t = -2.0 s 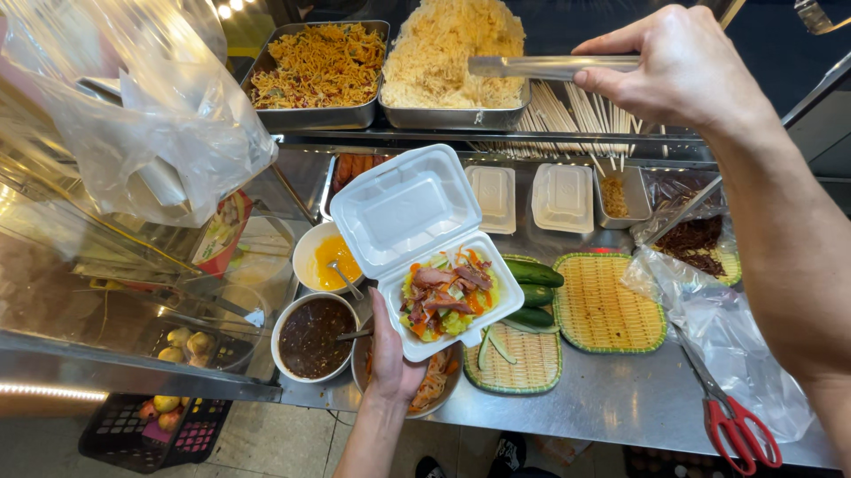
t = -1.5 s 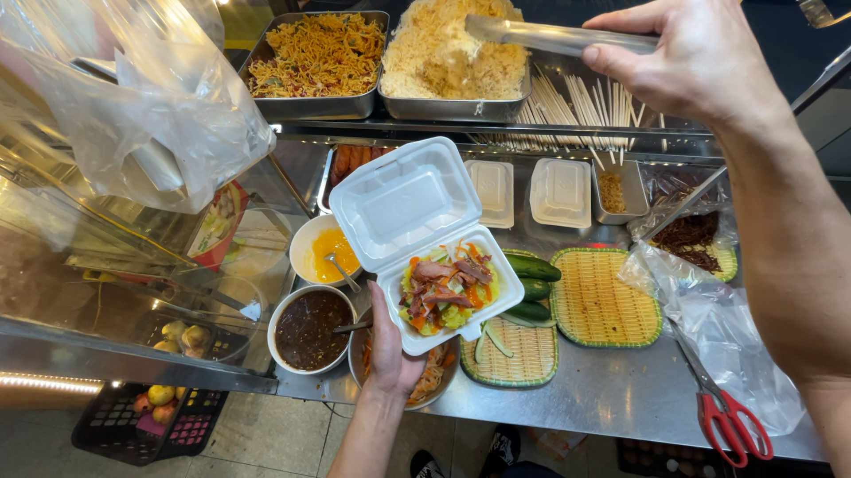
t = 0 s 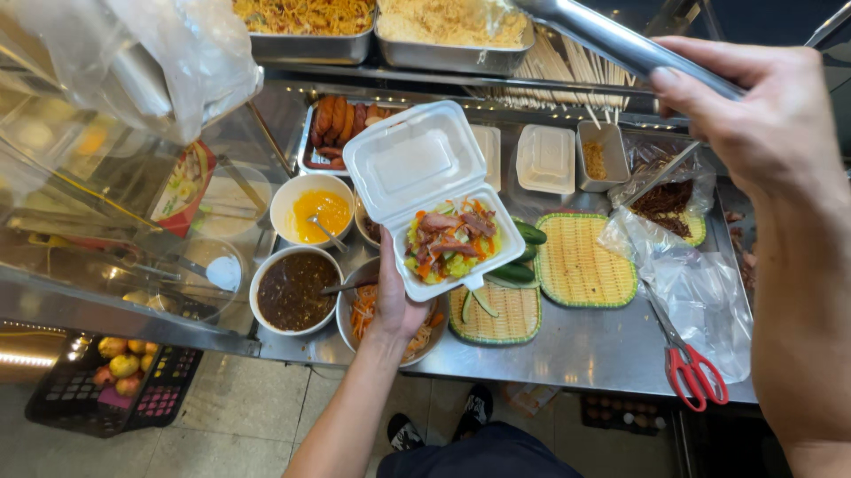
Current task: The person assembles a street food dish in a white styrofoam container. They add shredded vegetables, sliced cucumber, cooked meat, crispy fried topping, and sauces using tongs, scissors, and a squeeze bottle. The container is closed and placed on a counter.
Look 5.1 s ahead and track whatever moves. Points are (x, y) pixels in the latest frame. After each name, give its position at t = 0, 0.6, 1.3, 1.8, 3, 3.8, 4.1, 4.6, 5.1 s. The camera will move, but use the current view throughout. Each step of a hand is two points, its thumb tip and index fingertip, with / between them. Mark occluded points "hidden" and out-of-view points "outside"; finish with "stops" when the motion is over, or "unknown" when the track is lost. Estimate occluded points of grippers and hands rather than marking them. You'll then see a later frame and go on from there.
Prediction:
white styrofoam clamshell container: (433, 202) (425, 199) (435, 214) (506, 226) (558, 184) (573, 188) (595, 206) (577, 225) (535, 208)
metal tongs: (625, 48) (545, 255) (544, 279) (694, 264) (675, 125) (743, 136) (799, 220) (755, 263) (676, 158)
left hand: (384, 230)/(422, 208) (423, 241)/(429, 217) (410, 246)/(434, 228) (454, 235)/(490, 226) (516, 204)/(543, 194) (530, 206)/(557, 199) (550, 220)/(578, 215) (525, 238)/(558, 230) (491, 228)/(516, 215)
right hand: (658, 88)/(660, 50) (601, 291)/(600, 250) (584, 323)/(585, 281) (702, 312)/(716, 287) (644, 148)/(653, 132) (723, 169)/(729, 154) (803, 265)/(806, 240) (749, 309)/(754, 278) (610, 180)/(620, 187)

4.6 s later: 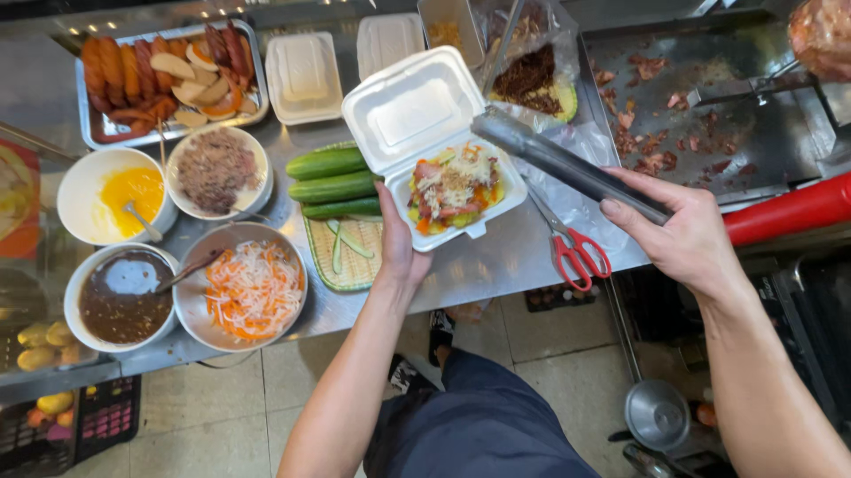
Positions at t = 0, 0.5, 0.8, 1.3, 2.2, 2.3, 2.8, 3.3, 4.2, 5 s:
white styrofoam clamshell container: (433, 150) (383, 144) (377, 145) (384, 142) (380, 171) (379, 183) (157, 373) outside (110, 474) outside
metal tongs: (574, 169) (510, 35) (470, 35) (480, 45) (521, 178) (503, 192) (364, 251) (322, 432) stops
ladle with dark brown handle: (182, 275) (182, 275) (182, 275) (182, 275) (182, 275) (182, 275) (169, 298) (156, 322) (123, 307) (138, 369)
left hand: (378, 183)/(418, 160) (336, 185)/(367, 157) (331, 185)/(362, 158) (337, 178)/(372, 150) (321, 213)/(366, 181) (319, 226)/(363, 194) (124, 475)/(167, 390) outside outside outside
right hand: (602, 205)/(606, 168) (472, 79)/(487, 84) (471, 81)/(473, 80) (493, 86)/(504, 71) (549, 207)/(559, 182) (526, 205)/(537, 183) (419, 229)/(420, 195) (166, 306)/(167, 296) (159, 249)/(158, 257) (226, 298)/(231, 299)

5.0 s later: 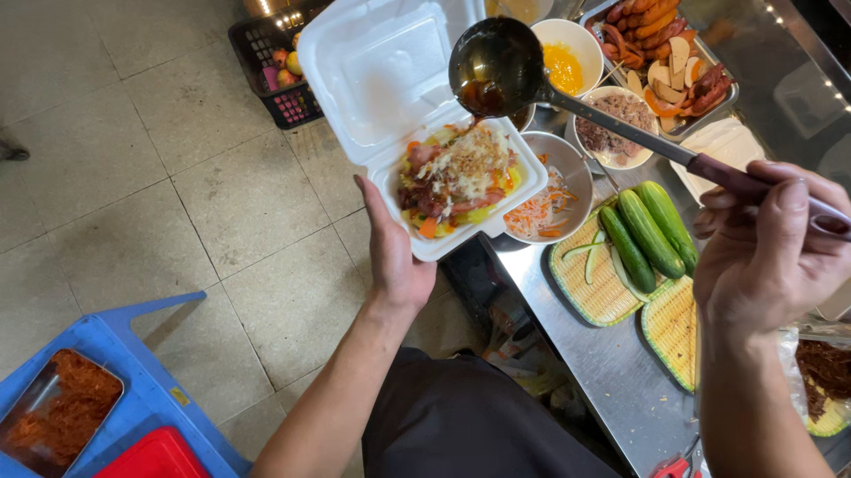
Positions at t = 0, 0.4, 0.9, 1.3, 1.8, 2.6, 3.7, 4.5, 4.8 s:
white styrofoam clamshell container: (420, 126) (405, 94) (418, 87) (480, 114) (616, 271) (731, 280) (725, 135) hidden hidden
ladle with dark brown handle: (632, 133) (637, 184) (623, 110) (560, 134) (552, 93) stops
left hand: (361, 183)/(403, 150) (345, 154)/(390, 117) (361, 144)/(403, 114) (395, 126)/(458, 125) (593, 160)/(632, 215) (704, 259)/(713, 281) (656, 148)/(660, 160) outside outside
right hand: (787, 192)/(754, 191) (808, 274)/(793, 244) (705, 158)/(689, 149) (560, 148)/(564, 135) (698, 241)/(659, 217) (782, 293)/(793, 276) (765, 131)/(779, 156) outside outside

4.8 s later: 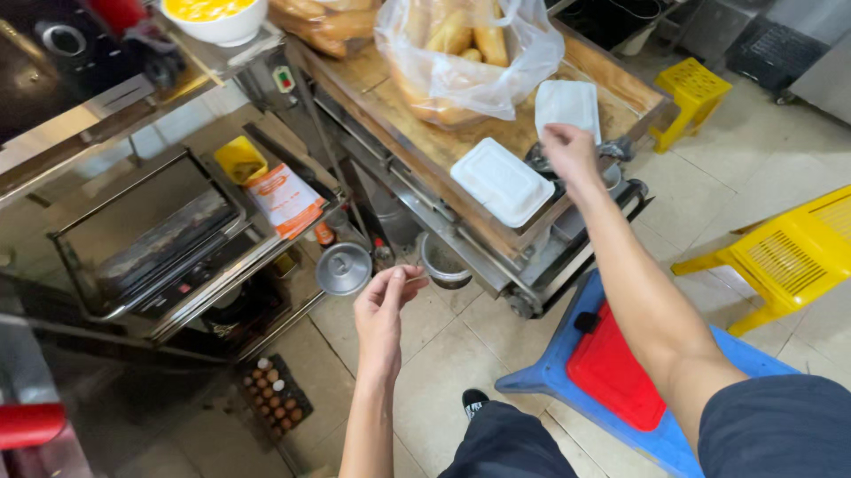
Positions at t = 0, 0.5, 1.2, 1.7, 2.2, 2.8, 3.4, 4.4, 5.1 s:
white styrofoam clamshell container: (568, 110) (575, 118) (345, 381) outside outside outside outside outside outside
left hand: (398, 273)/(412, 268) (506, 196)/(511, 197) (305, 431)/(321, 370) outside outside outside outside outside outside
right hand: (537, 135)/(539, 131) (579, 106)/(595, 101) (402, 426)/(336, 362) outside outside outside outside outside outside

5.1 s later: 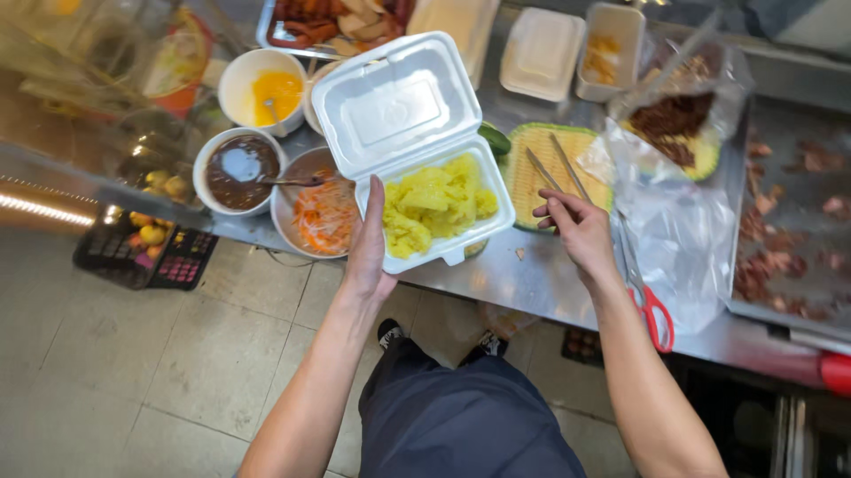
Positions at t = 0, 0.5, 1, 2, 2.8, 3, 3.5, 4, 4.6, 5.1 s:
white styrofoam clamshell container: (415, 154) (242, 247) (238, 223) (247, 189) (257, 177) (254, 181) (306, 125) (278, 115) (296, 122) (287, 130)
long metal spoon: hidden hidden (366, 144) (384, 136) (363, 141) (392, 127) (361, 173) (386, 182) (425, 135) (417, 153)
left hand: (369, 187)/(396, 171) (189, 301)/(226, 256) (185, 264)/(230, 231) (189, 231)/(230, 199) (208, 221)/(245, 190) (206, 224)/(242, 191) (266, 169)/(304, 140) (244, 164)/(279, 136) (236, 167)/(277, 130) (219, 174)/(264, 134)
right hand: (550, 203)/(540, 194) (363, 153)/(372, 150) (368, 160)/(369, 128) (393, 138)/(387, 135) (370, 145)/(365, 136) (399, 120)/(392, 118) (392, 227)/(375, 207) (428, 204)/(414, 189) (460, 164)/(450, 147) (462, 199)/(450, 181)

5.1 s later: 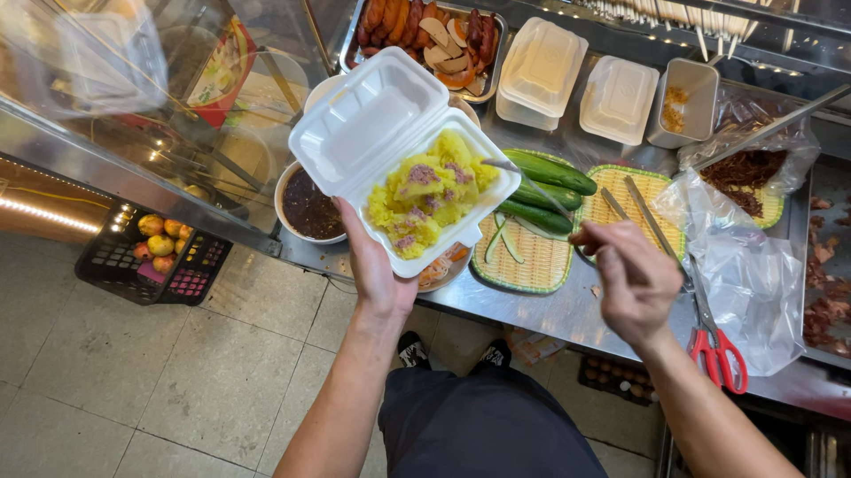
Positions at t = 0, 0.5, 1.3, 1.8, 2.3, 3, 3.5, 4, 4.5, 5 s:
white styrofoam clamshell container: (404, 162) (397, 160) (400, 197) (656, 252) (804, 339) (701, 290) (674, 292) (681, 288) (800, 296) (681, 289)
long metal spoon: (545, 197) (553, 195) hidden hidden hidden (426, 160) (426, 160) (426, 160) (426, 160) hidden
left hand: (338, 202)/(374, 163) (342, 214)/(380, 178) (318, 237)/(362, 208) (593, 243)/(625, 239) (752, 313)/(773, 317) (649, 285)/(676, 287) (617, 281)/(646, 281) (618, 273)/(655, 282) (727, 281)/(758, 287) (644, 286)/(659, 284)
right hand: (590, 246)/(579, 227) (590, 192)/(566, 189) (469, 179)/(464, 167) (812, 346)/(805, 340) outside (821, 422)/outside outside outside outside outside

